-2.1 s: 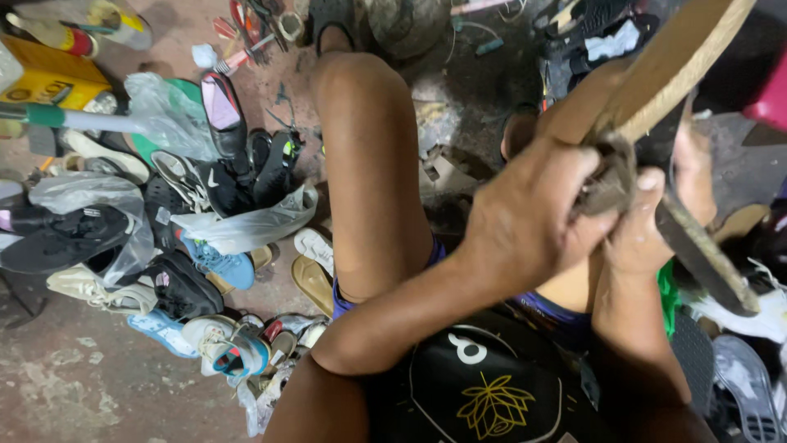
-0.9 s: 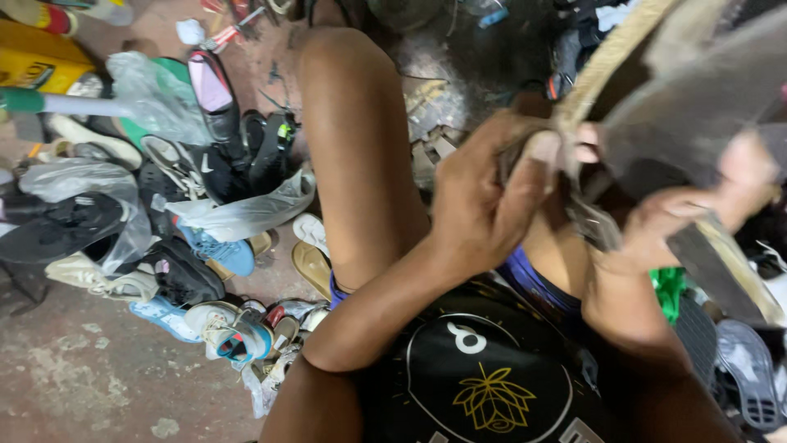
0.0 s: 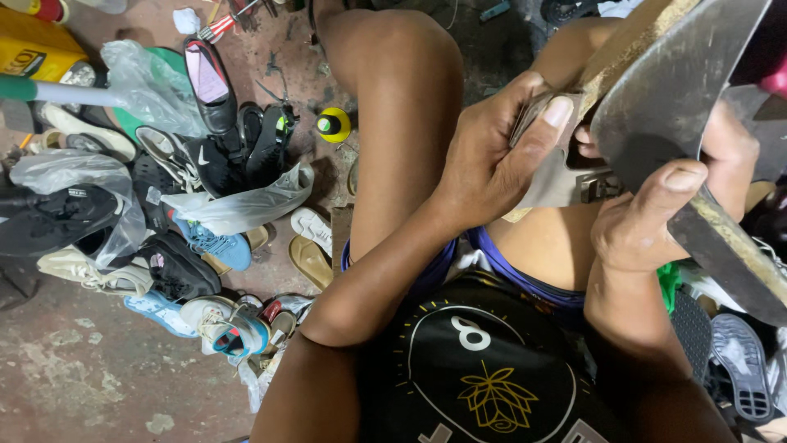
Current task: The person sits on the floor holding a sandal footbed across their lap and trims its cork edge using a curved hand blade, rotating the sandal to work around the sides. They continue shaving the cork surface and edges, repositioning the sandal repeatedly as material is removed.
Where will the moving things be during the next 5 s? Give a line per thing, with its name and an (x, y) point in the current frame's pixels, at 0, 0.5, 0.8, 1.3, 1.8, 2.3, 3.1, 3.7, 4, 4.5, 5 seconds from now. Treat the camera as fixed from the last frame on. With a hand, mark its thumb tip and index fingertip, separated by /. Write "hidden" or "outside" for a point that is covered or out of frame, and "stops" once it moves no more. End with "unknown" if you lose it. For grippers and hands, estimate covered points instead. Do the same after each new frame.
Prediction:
cork sandal footbed with buckled straps: (596, 89) (566, 102) (568, 100) (589, 98) (596, 100) (604, 107) (602, 108) (649, 111) (634, 154) (628, 155) (614, 140)
curved hand blade with dark handle: (664, 141) (640, 139) (630, 139) (645, 146) (654, 154) (721, 136) (665, 159) (780, 222) (781, 316) (761, 234) hidden
left hand: (562, 108)/(556, 115) (539, 103)/(547, 121) (544, 107)/(549, 116) (568, 124)/(560, 127) (570, 125)/(566, 128) (563, 125)/(561, 120) (583, 144)/(577, 144) (595, 196)/(581, 165) (577, 277)/(600, 234) (607, 262)/(595, 237) (608, 199)/(598, 180)
right hand: (682, 177)/(680, 101) (648, 169)/(641, 95) (632, 147)/(649, 94) (653, 155)/(646, 122) (662, 166)/(639, 144) (762, 143)/(712, 96) (680, 174)/(657, 156) outside/(762, 228) (763, 234)/(736, 228) (672, 193)/(684, 206) (656, 162)/(659, 176)

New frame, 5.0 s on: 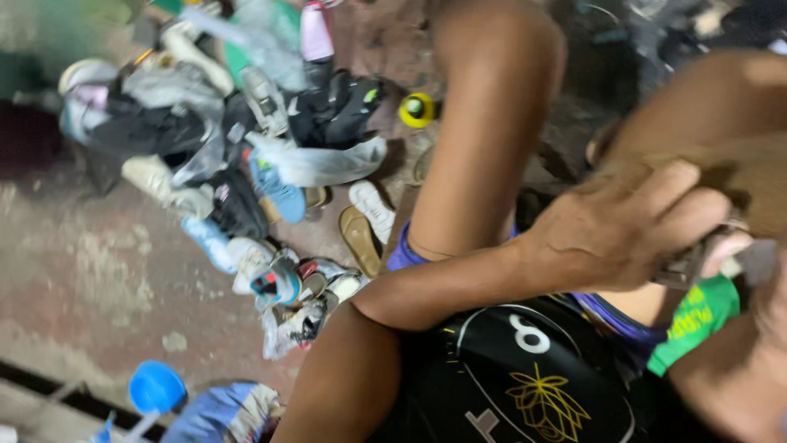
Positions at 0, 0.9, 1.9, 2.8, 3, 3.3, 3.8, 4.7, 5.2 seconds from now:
cork sandal footbed with buckled straps: (726, 185) (649, 126) (635, 65) (607, 59) (604, 54) (609, 40) (656, 55) (781, 26) (750, 57)
curved hand blade with dark handle: hidden hidden hidden (651, 138) (645, 127) (647, 106) (684, 116) (782, 143) outside
left hand: (713, 236)/(712, 214) (644, 169)/(667, 147) (625, 129)/(586, 143) (626, 113)/(620, 107) (632, 88)/(628, 99) (637, 70)/(622, 95) (624, 98)/(635, 86) (693, 103)/(713, 13) (685, 91)/(714, 34)
right hand: (759, 220)/(754, 236) (693, 151)/(666, 157) (679, 158)/(667, 166) (632, 125)/(628, 132) (627, 118)/(625, 123) (631, 107)/(630, 112) (654, 116)/(661, 113) (747, 107)/outside (780, 90)/(784, 94)

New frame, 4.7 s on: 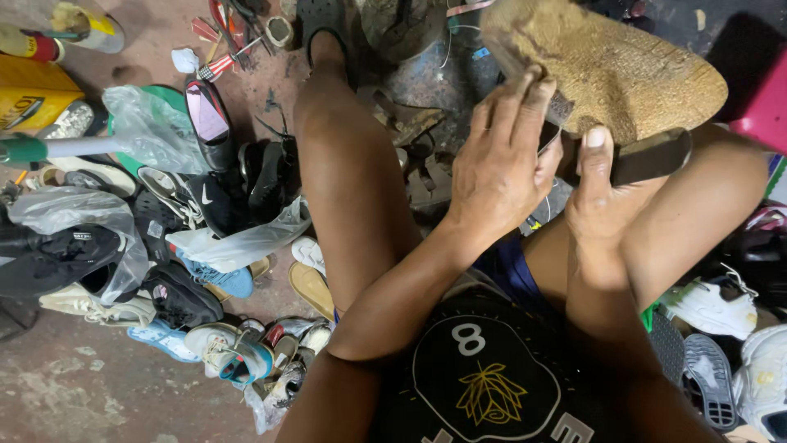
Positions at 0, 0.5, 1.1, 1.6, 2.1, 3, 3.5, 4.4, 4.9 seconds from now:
cork sandal footbed with buckled straps: (603, 71) (586, 104) (591, 111) (615, 159) (664, 156) (548, 125) (542, 122) (519, 120) (540, 147)
curved hand blade with dark handle: (633, 160) (657, 146) (653, 127) (708, 225) (771, 200) (669, 115) (638, 93) (612, 173) (583, 215)
left hand: (555, 146)/(545, 78) (545, 142)/(550, 99) (541, 120)/(542, 111) (539, 116)/(554, 124) (621, 220)/(575, 130) (513, 156)/(476, 141) (470, 115)/(463, 97) (475, 121)/(463, 111) (524, 125)/(518, 101)
right hand: (599, 137)/(636, 121) (618, 122)/(624, 121) (625, 94)/(617, 122) (712, 209)/(707, 211) (713, 170)/(746, 129) (610, 131)/(643, 99) (587, 103)/(589, 90) (633, 176)/(648, 149) (556, 184)/(576, 158)

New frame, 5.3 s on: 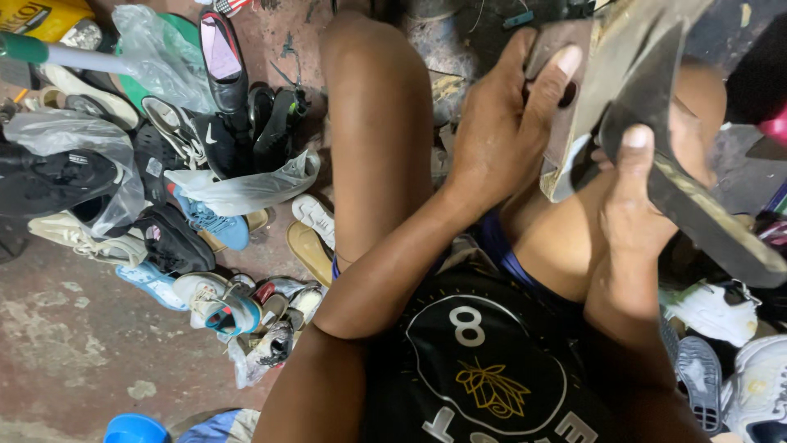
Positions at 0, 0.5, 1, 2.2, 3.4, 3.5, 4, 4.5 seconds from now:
cork sandal footbed with buckled straps: (596, 80) (630, 82) (574, 84) (609, 100) (615, 114) (611, 113) (625, 115) (621, 112)
curved hand blade with dark handle: (652, 154) (696, 165) (668, 145) (671, 152) (659, 177) (664, 174) (696, 171) (672, 172)
left hand: (568, 60)/(556, 43) (587, 88)/(582, 88) (551, 75)/(539, 83) (580, 130)/(562, 119) (591, 133)/(572, 123) (587, 131)/(565, 128) (593, 141)/(568, 137) (595, 142)/(575, 129)
right hand: (641, 127)/(642, 104) (689, 163)/(706, 106) (689, 140)/(681, 91) (679, 162)/(686, 108) (660, 174)/(662, 146) (670, 174)/(658, 153) (706, 165)/(716, 122) (670, 164)/(662, 145)

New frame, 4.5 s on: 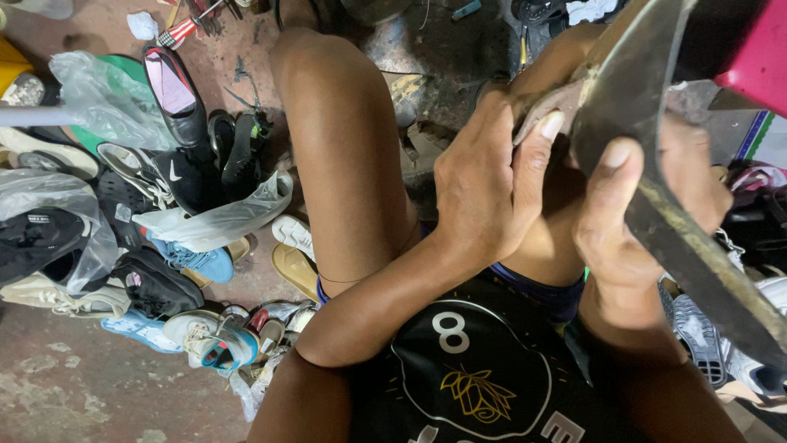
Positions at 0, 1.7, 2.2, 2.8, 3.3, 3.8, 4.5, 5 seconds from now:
cork sandal footbed with buckled straps: (571, 94) hidden outside outside outside outside outside outside
curved hand blade with dark handle: (630, 148) (464, 70) hidden hidden hidden hidden hidden hidden
right hand: (625, 141)/(617, 121) (427, 15)/(419, 16) outside/(394, 12) outside (634, 9)/(578, 9) (597, 25)/outside (572, 4)/(523, 4) (537, 53)/outside

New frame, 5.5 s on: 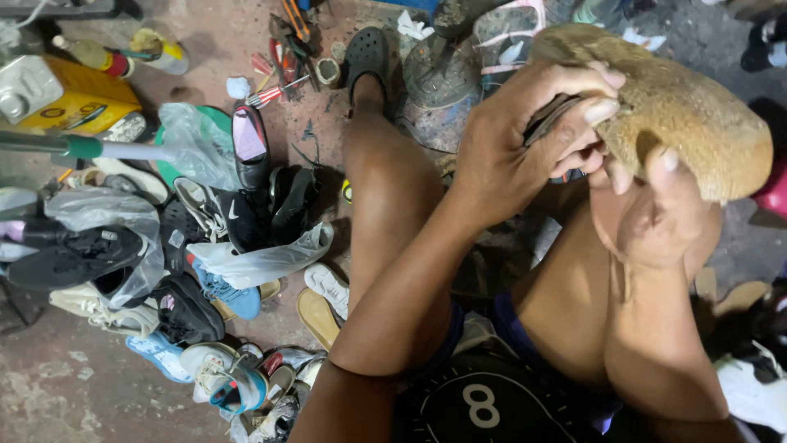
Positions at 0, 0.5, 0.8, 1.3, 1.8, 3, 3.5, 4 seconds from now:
cork sandal footbed with buckled straps: (652, 108) (639, 110) (640, 110) (660, 143) (628, 159) (648, 122) (658, 169) (638, 195)
left hand: (584, 111)/(596, 89) (606, 126)/(600, 82) (609, 121)/(617, 83) (581, 90)/(601, 100) (568, 80)/(587, 96) (602, 121)/(609, 88) (595, 95)/(607, 104) (584, 104)/(601, 136)
right hand: (664, 159)/(606, 127) (698, 125)/(652, 187) (682, 143)/(624, 183) (599, 175)/(585, 144) (567, 185)/(595, 119) (695, 144)/(652, 208) (600, 189)/(583, 173) (633, 184)/(598, 181)

